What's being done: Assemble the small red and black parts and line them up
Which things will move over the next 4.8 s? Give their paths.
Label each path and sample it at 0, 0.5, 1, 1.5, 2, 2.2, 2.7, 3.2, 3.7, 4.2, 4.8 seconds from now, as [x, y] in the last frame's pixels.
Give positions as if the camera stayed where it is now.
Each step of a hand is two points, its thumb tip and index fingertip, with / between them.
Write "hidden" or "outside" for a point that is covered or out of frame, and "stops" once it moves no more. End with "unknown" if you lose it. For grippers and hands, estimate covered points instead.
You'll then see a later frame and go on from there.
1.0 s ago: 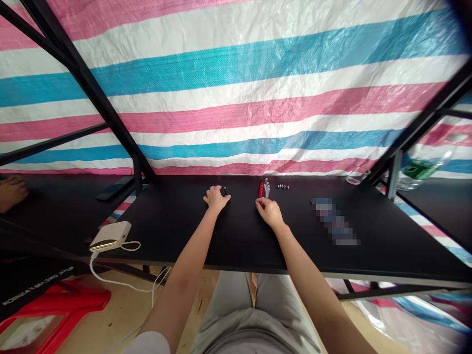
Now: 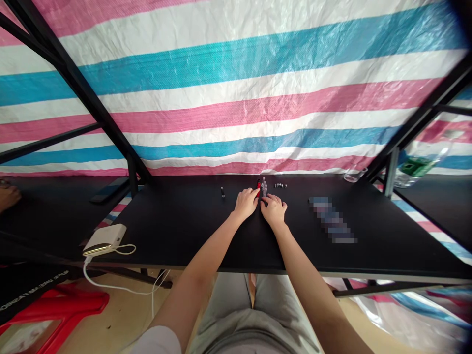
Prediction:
red cap: [259, 188] [250, 195] [244, 197] [240, 195] [239, 195] [243, 194] [248, 197] [251, 199] [236, 191] [226, 193] [227, 192]
small clear tube: hidden hidden [261, 198] [249, 196] [247, 197] [249, 198] hidden hidden hidden hidden hidden
left hand: [257, 198]/[261, 190] [248, 197]/[247, 194] [242, 198]/[241, 197] [237, 197]/[236, 196] [235, 196]/[234, 194] [242, 198]/[240, 190] [247, 203]/[247, 191] [246, 201]/[245, 192] [221, 200]/[220, 196] [219, 200]/[218, 196] [226, 199]/[228, 195]
right hand: [263, 202]/[261, 199] [261, 203]/[260, 198] [261, 203]/[259, 197] [254, 203]/[253, 202] [254, 202]/[250, 197] [254, 202]/[251, 196] [253, 203]/[252, 194] [254, 204]/[253, 200] [237, 197]/[237, 195] [228, 197]/[229, 197] [255, 197]/[254, 194]

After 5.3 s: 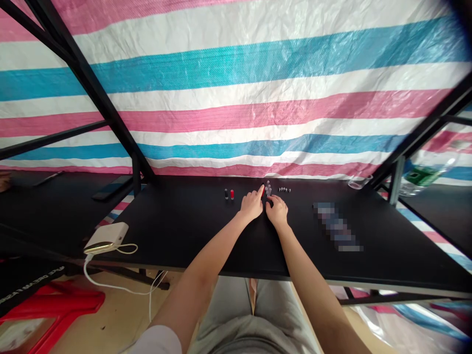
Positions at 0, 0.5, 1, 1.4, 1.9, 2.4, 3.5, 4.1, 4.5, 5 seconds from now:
red cap: hidden [262, 194] [250, 200] [243, 198] [243, 198] [249, 201] [238, 195] stops
small clear tube: hidden hidden [262, 198] [251, 199] [251, 199] [253, 204] hidden [239, 199] stops
left hand: [261, 202]/[264, 187] [260, 198]/[263, 197] [248, 202]/[246, 201] [240, 200]/[238, 199] [239, 200]/[237, 198] [247, 206]/[248, 195] [229, 205]/[228, 199] [257, 211]/[260, 198] [264, 196]/[266, 182] [261, 195]/[263, 193]
right hand: [268, 203]/[266, 198] [266, 204]/[264, 198] [260, 203]/[259, 199] [256, 205]/[255, 199] [256, 206]/[254, 197] [254, 207]/[253, 198] [238, 199]/[239, 199] [270, 197]/[268, 196] [273, 195]/[271, 194] [267, 200]/[268, 196]

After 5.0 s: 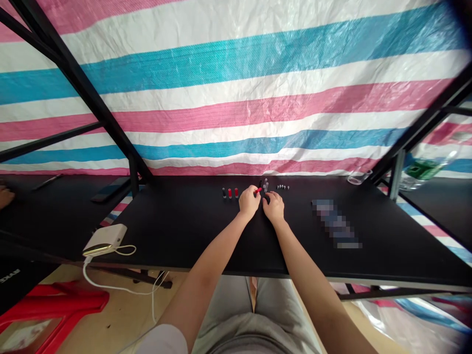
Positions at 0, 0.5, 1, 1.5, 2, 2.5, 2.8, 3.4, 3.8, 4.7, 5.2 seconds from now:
red cap: [258, 191] [249, 196] [244, 196] [240, 194] [245, 197] [248, 200] [249, 195] [241, 193] stops
black cap: hidden [259, 185] [259, 185] [259, 185] [259, 185] [259, 185] [259, 185] [259, 185] [259, 185] [259, 184] [256, 197]
small clear tube: hidden hidden [260, 191] [248, 196] [251, 200] hidden hidden hidden [241, 198] stops
left hand: [258, 193]/[260, 191] [247, 200]/[246, 199] [241, 199]/[239, 198] [237, 198]/[235, 197] [244, 201]/[240, 191] [246, 202]/[244, 194] [234, 203]/[233, 197] [233, 204]/[232, 198] [234, 204]/[233, 199] [233, 205]/[234, 199] [245, 206]/[248, 197]
right hand: [265, 199]/[265, 194] [259, 199]/[262, 192] [261, 197]/[260, 197] [252, 202]/[249, 195] [253, 201]/[248, 196] [251, 205]/[249, 200] [250, 200]/[250, 199] [241, 197]/[243, 197] [251, 189]/[252, 187] [259, 187]/[258, 185] [255, 200]/[259, 186]

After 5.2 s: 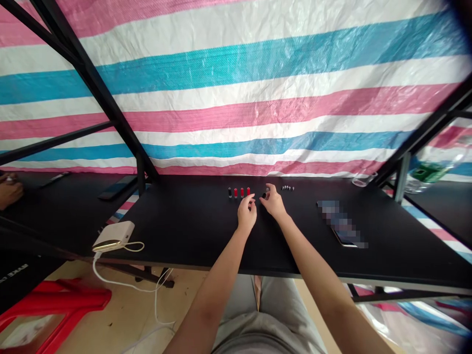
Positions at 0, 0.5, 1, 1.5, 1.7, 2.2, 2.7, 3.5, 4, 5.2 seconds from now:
red cap: [249, 191] [249, 191] [249, 191] [249, 191] [249, 191] [249, 191] [249, 191] [249, 191] [249, 191] [247, 202]
black cap: [263, 196] [255, 205] [249, 199] [250, 198] [251, 197] [258, 201] [259, 199] [262, 195] [258, 191] hidden
small clear tube: [267, 192] [260, 202] [257, 198] [255, 198] [257, 198] [261, 201] hidden hidden hidden hidden
left hand: [252, 204]/[255, 196] [257, 206]/[258, 203] [248, 199]/[247, 196] [250, 199]/[249, 196] [250, 198]/[248, 194] [253, 198]/[252, 198] [258, 201]/[257, 197] [255, 199]/[253, 198] [243, 196]/[245, 199] [239, 194]/[232, 185]
right hand: [262, 199]/[265, 186] [260, 206]/[257, 198] [262, 203]/[258, 199] [262, 202]/[257, 196] [263, 203]/[260, 194] [262, 204]/[257, 196] [258, 202]/[256, 201] [260, 199]/[261, 198] [256, 197]/[257, 196] [247, 195]/[245, 188]

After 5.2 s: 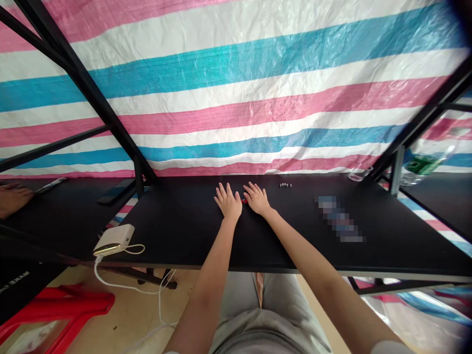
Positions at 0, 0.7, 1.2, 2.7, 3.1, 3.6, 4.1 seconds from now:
small clear tube: hidden hidden [253, 195] [262, 201] [259, 200] stops
left hand: [237, 194]/[229, 184] [225, 191]/[222, 183] [224, 193]/[225, 187] [260, 198]/[259, 199] [259, 199]/[258, 199] [244, 195]/[244, 198] [256, 204]/[257, 201]
right hand: [245, 194]/[243, 187] [255, 187]/[251, 181] [268, 191]/[264, 186] [265, 194]/[262, 203] [265, 196]/[263, 208] [259, 201]/[260, 200] [259, 204]/[259, 203]

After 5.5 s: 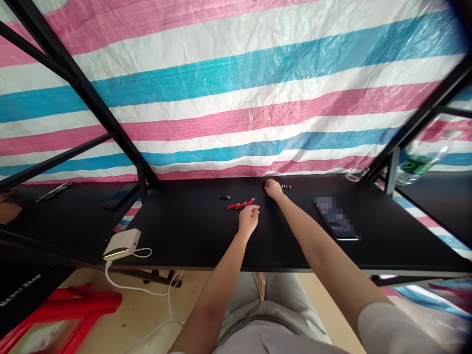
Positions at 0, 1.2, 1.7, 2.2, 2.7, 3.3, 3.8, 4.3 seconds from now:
red cap: [250, 202] [250, 202] [250, 202] [250, 202] [250, 202] [253, 200] [255, 198] [260, 206]
small clear tube: [254, 199] [254, 199] [254, 199] [254, 199] [254, 199] [256, 197] [258, 195] [266, 207]
left hand: [256, 210]/[260, 208] [237, 210]/[240, 204] [238, 210]/[242, 205] [239, 211]/[242, 205] [244, 209]/[246, 203] [253, 200]/[253, 202] [255, 199]/[257, 198] [266, 207]/[264, 201]
right hand: [266, 188]/[265, 186] [268, 198]/[264, 191] [276, 190]/[275, 191] [270, 186]/[270, 185] [268, 184]/[267, 185] [266, 186]/[267, 186] [268, 186]/[271, 189] [271, 203]/[272, 213]

